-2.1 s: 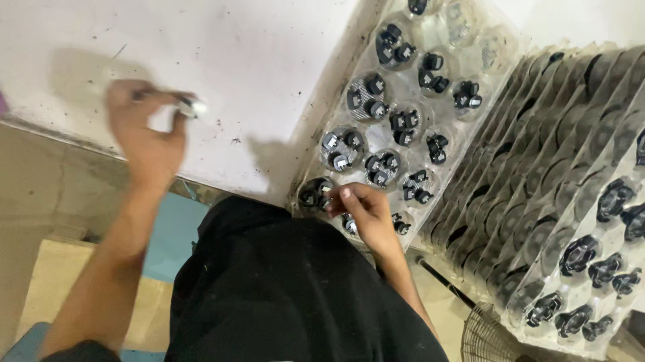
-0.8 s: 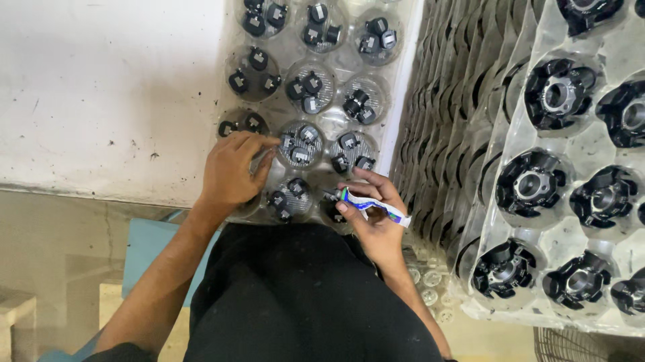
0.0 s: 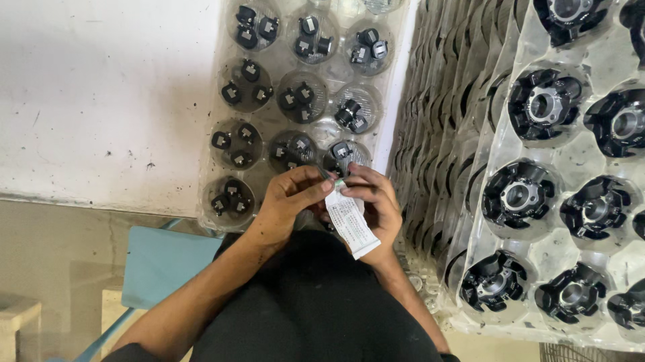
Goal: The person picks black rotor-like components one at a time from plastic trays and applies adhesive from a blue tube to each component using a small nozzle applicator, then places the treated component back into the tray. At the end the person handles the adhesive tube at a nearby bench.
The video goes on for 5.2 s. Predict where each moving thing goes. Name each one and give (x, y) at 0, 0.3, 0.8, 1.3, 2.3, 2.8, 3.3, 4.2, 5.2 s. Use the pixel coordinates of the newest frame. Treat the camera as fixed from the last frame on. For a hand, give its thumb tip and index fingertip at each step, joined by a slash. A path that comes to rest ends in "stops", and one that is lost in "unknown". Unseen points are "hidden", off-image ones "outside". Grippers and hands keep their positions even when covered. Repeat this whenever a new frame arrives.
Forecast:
blue and white adhesive tube: (349, 218) (375, 212) (415, 224) (379, 223) (341, 243) (352, 237) (356, 231) (343, 226) (311, 291)
small black labelled component: hidden hidden hidden hidden hidden hidden hidden (237, 72) (247, 178)
left hand: (326, 186)/(333, 182) (339, 199)/(344, 190) (244, 155)/(253, 159) (214, 147)/(221, 150) (255, 9)/outside outside unknown
right hand: (326, 214)/(346, 190) (355, 203)/(362, 176) (390, 209)/(411, 180) (361, 202)/(359, 192) (323, 214)/(331, 208) (334, 210)/(341, 205) (337, 203)/(341, 198) (322, 193)/(316, 189) (281, 238)/(273, 237)

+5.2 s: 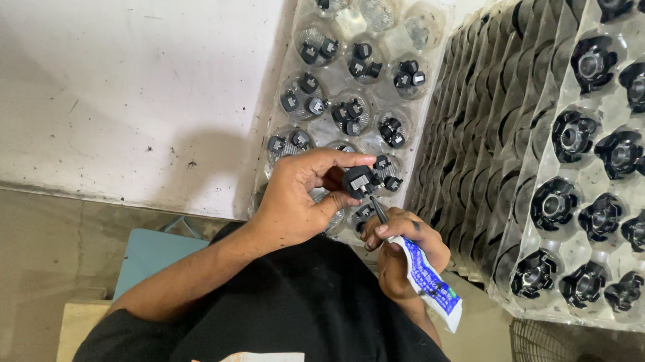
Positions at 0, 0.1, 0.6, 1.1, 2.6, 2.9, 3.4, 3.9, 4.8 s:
blue and white adhesive tube: (425, 276) (425, 278) (410, 272) (413, 281) (430, 280) (428, 280) (438, 261) (428, 253) (409, 239)
small black labelled component: (359, 181) (364, 182) (363, 180) (364, 184) (372, 201) (371, 198) (362, 161) (318, 21) outside
left hand: (350, 195)/(368, 160) (356, 200)/(371, 162) (358, 206)/(372, 168) (362, 212)/(378, 174) (366, 217)/(382, 207) (362, 210)/(380, 203) (353, 174)/(361, 157) (306, 35)/(314, 17) (321, 5)/outside
right hand: (389, 233)/(383, 232) (390, 235)/(383, 233) (379, 227)/(373, 227) (385, 241)/(376, 232) (399, 244)/(390, 235) (397, 243)/(389, 236) (406, 224)/(398, 220) (408, 224)/(398, 216) (395, 205)/(394, 195)

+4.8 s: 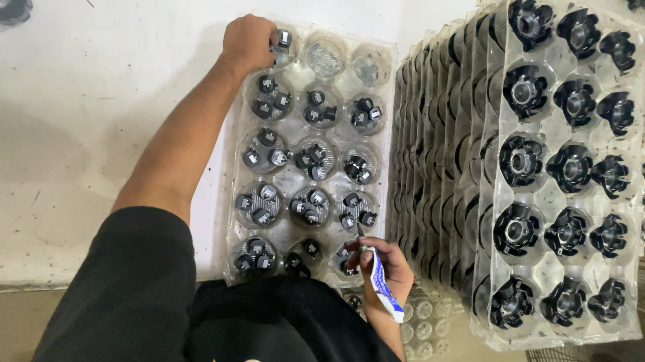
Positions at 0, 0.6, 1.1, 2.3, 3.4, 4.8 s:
blue and white adhesive tube: (382, 284) (380, 290) (381, 291) (385, 342) (388, 343) (411, 341)
small black labelled component: hidden hidden (297, 157) (338, 254) (339, 252) (344, 275)
left hand: (270, 58)/(274, 44) (279, 51)/(275, 42) (301, 168)/(294, 147) (338, 267)/(350, 233) (338, 270)/(349, 233) (338, 277)/(357, 263)
right hand: (364, 250)/(362, 240) (355, 256)/(367, 250) (352, 256)/(364, 253) (348, 301)/(365, 296) (335, 308)/(358, 300) (367, 293)/(364, 290)

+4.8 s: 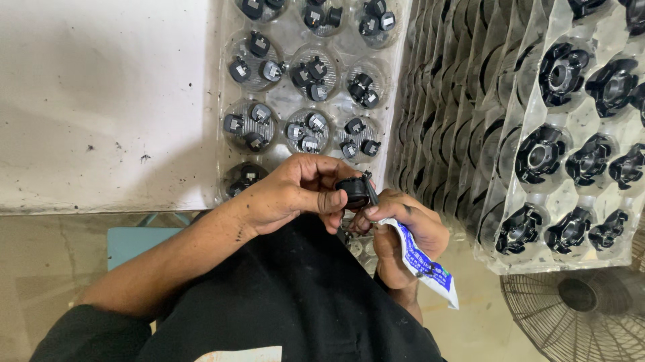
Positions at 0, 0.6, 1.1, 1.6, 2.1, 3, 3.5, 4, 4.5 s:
blue and white adhesive tube: (421, 261) (424, 260) (428, 245) (410, 223) (403, 204) (408, 200) (439, 257) (436, 272) (434, 281)
small black labelled component: outside outside outside outside outside outside (366, 151) (372, 181) (375, 185)
small black labelled component: (353, 192) (352, 192) (311, 69) outside outside stops
left hand: (343, 197)/(363, 184) (341, 195)/(363, 184) (309, 88)/(307, 59) unknown
right hand: (375, 214)/(372, 211) (373, 214)/(371, 216) (392, 213)/(386, 204) (380, 196)/(377, 185) (374, 179)/(369, 167) (375, 174)/(375, 155) (394, 218)/(386, 211) (383, 233)/(380, 228) (386, 241)/(383, 235)

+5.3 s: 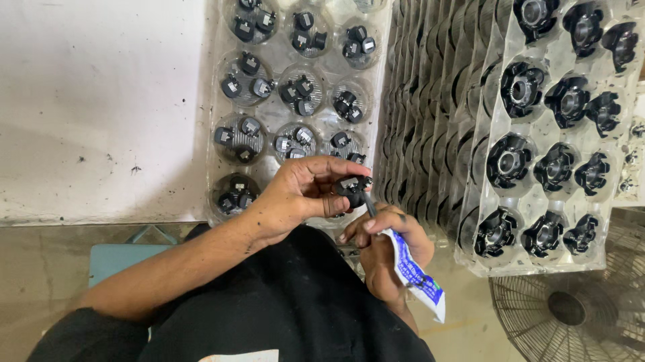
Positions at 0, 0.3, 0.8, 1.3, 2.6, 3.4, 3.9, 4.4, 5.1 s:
blue and white adhesive tube: (410, 269) (421, 270) (413, 268) (409, 268) (398, 205) (390, 181) (402, 174) (386, 173) (401, 196)
small black labelled component: (351, 191) (356, 202) (354, 204) (351, 198) hidden hidden hidden outside hidden
small black labelled component: outside outside outside outside outside outside outside (294, 128) (307, 171)
left hand: (348, 208)/(363, 175) (346, 212)/(363, 188) stops
right hand: (378, 226)/(371, 225) (384, 227)/(381, 223) (377, 233)/(370, 232) (371, 229)/(369, 231) (369, 188)/(361, 176) (378, 180)/(373, 176) (392, 171)/(393, 162) (390, 170)/(381, 164) (390, 185)/(401, 184)

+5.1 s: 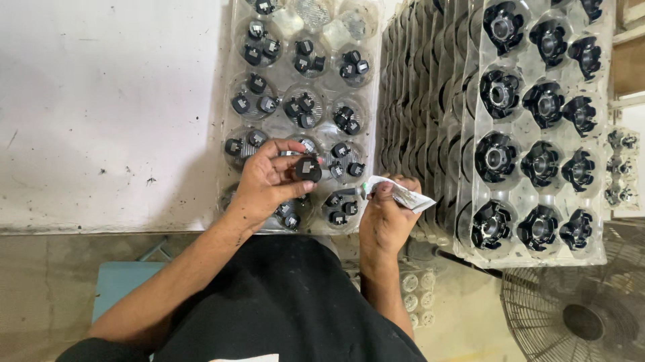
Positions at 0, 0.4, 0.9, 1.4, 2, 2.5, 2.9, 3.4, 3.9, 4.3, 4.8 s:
blue and white adhesive tube: (397, 194) (396, 187) (412, 192) (403, 205) (402, 239) (392, 250) (399, 242) (416, 229) (397, 255) (393, 258) (391, 256)
small black labelled component: (308, 169) (310, 181) (316, 192) (317, 188) (327, 199) (328, 198) (331, 199) (324, 178) (326, 187) (324, 188) (320, 179)
left hand: (310, 186)/(302, 151) (315, 195)/(314, 163) (316, 204)/(319, 175) (314, 200)/(320, 170) (317, 212)/(339, 192) (316, 208)/(339, 194) (317, 209)/(340, 194) (321, 197)/(326, 167) (328, 213)/(337, 179) (327, 216)/(334, 182) (324, 209)/(332, 175)
right hand: (386, 184)/(396, 184) (398, 183)/(398, 169) (411, 179)/(415, 173) (385, 193)/(401, 187) (378, 212)/(399, 227) (370, 225)/(388, 237) (371, 216)/(390, 226) (388, 218)/(403, 207) (358, 236)/(383, 238) (360, 235)/(379, 239) (362, 254)/(376, 239)

